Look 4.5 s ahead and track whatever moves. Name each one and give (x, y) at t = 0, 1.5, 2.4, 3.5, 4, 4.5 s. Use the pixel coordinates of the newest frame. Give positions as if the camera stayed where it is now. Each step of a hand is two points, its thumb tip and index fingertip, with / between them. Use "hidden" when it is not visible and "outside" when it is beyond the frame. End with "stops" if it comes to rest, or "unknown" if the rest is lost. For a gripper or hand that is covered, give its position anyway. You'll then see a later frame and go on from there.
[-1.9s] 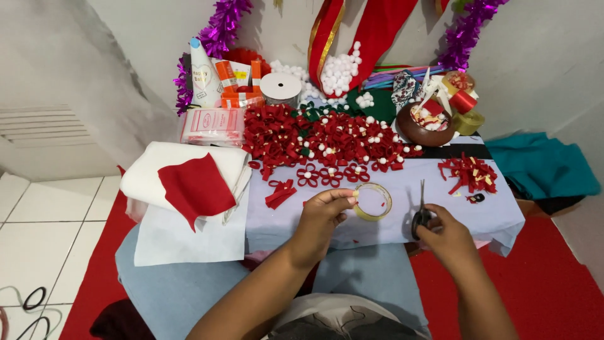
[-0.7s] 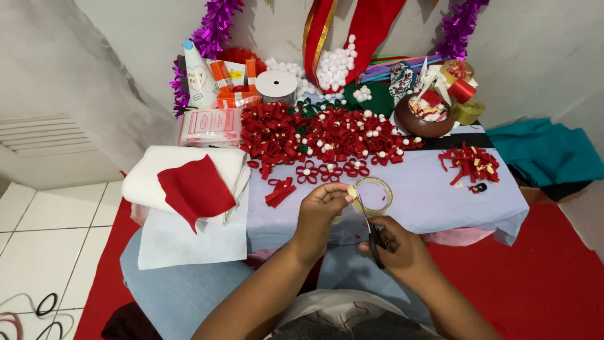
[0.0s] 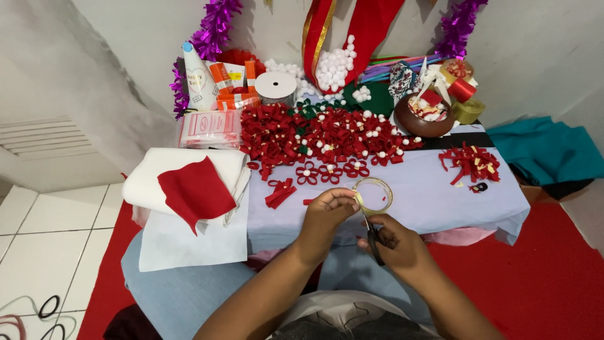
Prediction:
black-handled scissors: (371, 230) (369, 229) (368, 229) (416, 191) (414, 224) (400, 241)
small yellow tape piece: (358, 199) (353, 195) (352, 194) (336, 190) (354, 203) (358, 234)
left hand: (353, 208)/(355, 195) (344, 196)/(352, 194) (345, 197)/(354, 195) (341, 197)/(339, 190) (349, 208)/(355, 208) (356, 227)/(358, 235)
right hand: (361, 244)/(364, 226) (361, 243)/(364, 224) (360, 243)/(364, 225) (417, 201)/(423, 190) (420, 237)/(404, 217) (409, 252)/(392, 242)

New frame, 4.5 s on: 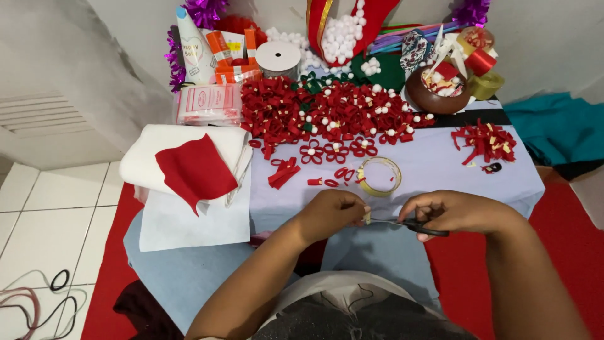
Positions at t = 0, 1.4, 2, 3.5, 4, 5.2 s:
black-handled scissors: (411, 224) (407, 233) (410, 228) (397, 222) (396, 222) (435, 182)
small yellow tape piece: (367, 217) (362, 206) (358, 205) (364, 214) (363, 215) (354, 175)
left hand: (365, 210)/(366, 218) (361, 215)/(364, 212) (360, 214)/(357, 211) (360, 222)/(366, 217) (358, 222)/(364, 219) (347, 209)/(353, 182)
right hand: (420, 236)/(402, 225) (414, 244)/(399, 232) (425, 239)/(404, 226) (406, 237)/(393, 223) (409, 234)/(392, 222) (360, 209)/(359, 206)

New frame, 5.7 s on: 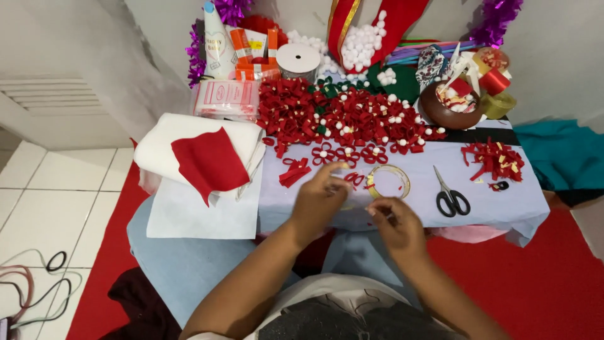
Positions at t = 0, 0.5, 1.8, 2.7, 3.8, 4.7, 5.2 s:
small yellow tape piece: hidden hidden (321, 151) (313, 155) (341, 169) stops
red felt strip: hidden hidden (339, 185) (340, 181) (353, 196) stops
left hand: (347, 192)/(348, 168) (290, 173)/(296, 134) (336, 185)/(317, 149) (337, 179)/(314, 154) (351, 194)/(343, 168) (348, 192)/(338, 169) (355, 196)/(345, 171)
right hand: (370, 211)/(370, 208) (349, 241)/(345, 229) (341, 188)/(339, 178) (344, 194)/(368, 153) (357, 199)/(359, 174) (352, 212)/(358, 177) (358, 202)/(361, 173)

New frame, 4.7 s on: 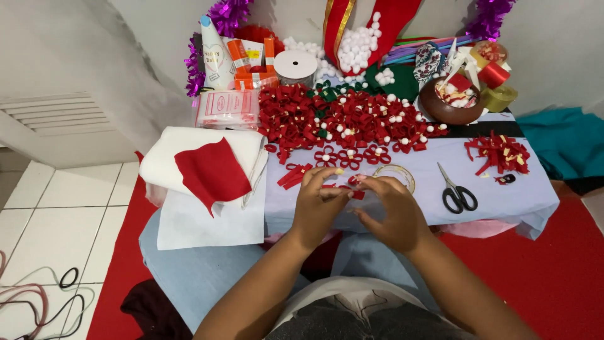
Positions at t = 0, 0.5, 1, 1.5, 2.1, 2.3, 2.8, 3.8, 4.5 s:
right hand: (357, 213)/(361, 178) (362, 203)/(364, 174) (363, 199)/(377, 163) (360, 203)/(379, 170) (365, 195)/(365, 192) (360, 197)/(362, 194) stops

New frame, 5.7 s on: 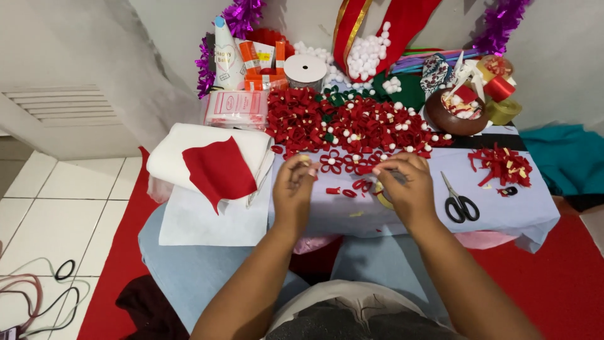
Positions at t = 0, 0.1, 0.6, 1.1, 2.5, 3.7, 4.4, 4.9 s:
small yellow tape piece: (306, 162) (295, 153) hidden hidden (328, 163) (362, 195) (379, 192) (371, 193)
red felt strip: (363, 170) (356, 168) (344, 185) stops
red felt strip: hidden hidden hidden hidden (351, 194) (367, 228) (360, 215) (366, 226)
left hand: (313, 172)/(307, 158) (305, 168)/(299, 154) (302, 182)/(306, 159) (300, 173)/(300, 150) (345, 192)/(329, 163) (370, 227)/(369, 184) (357, 217)/(375, 191) (368, 222)/(373, 192)
right hand: (374, 172)/(379, 168) (366, 169)/(368, 165) (357, 212)/(360, 210) (367, 227)/(361, 226) (356, 203)/(347, 194) (376, 192)/(375, 185) (380, 194)/(380, 195) (372, 201)/(375, 196)

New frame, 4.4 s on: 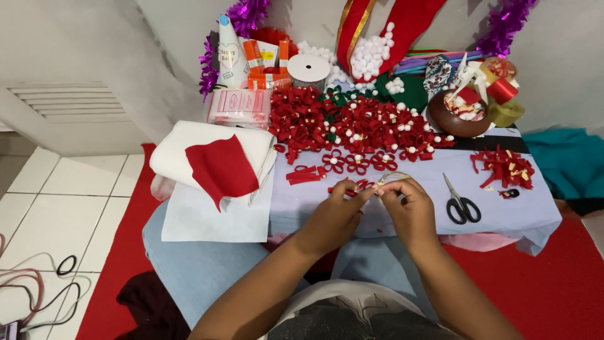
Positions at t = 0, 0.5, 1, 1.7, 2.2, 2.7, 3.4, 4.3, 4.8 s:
small yellow tape piece: (378, 190) (371, 191) (365, 192) (360, 195) (362, 195) hidden hidden hidden hidden
red felt strip: (360, 212) (365, 223) (362, 214) (357, 209) (357, 202) (357, 196) stops
left hand: (357, 215)/(374, 189) (368, 220)/(373, 189) (365, 208)/(365, 188) (359, 200)/(360, 193) (352, 195)/(358, 192) (355, 195)/(346, 173) (357, 194)/(337, 166) (359, 198)/(341, 168) (357, 201)/(338, 170)
right hand: (380, 192)/(380, 193) (372, 198)/(374, 193) (373, 198)/(371, 194) (368, 200)/(365, 198) (368, 201)/(364, 199) (356, 208)/(373, 180) (367, 201)/(376, 181) (362, 201)/(364, 203) (361, 200)/(370, 195)

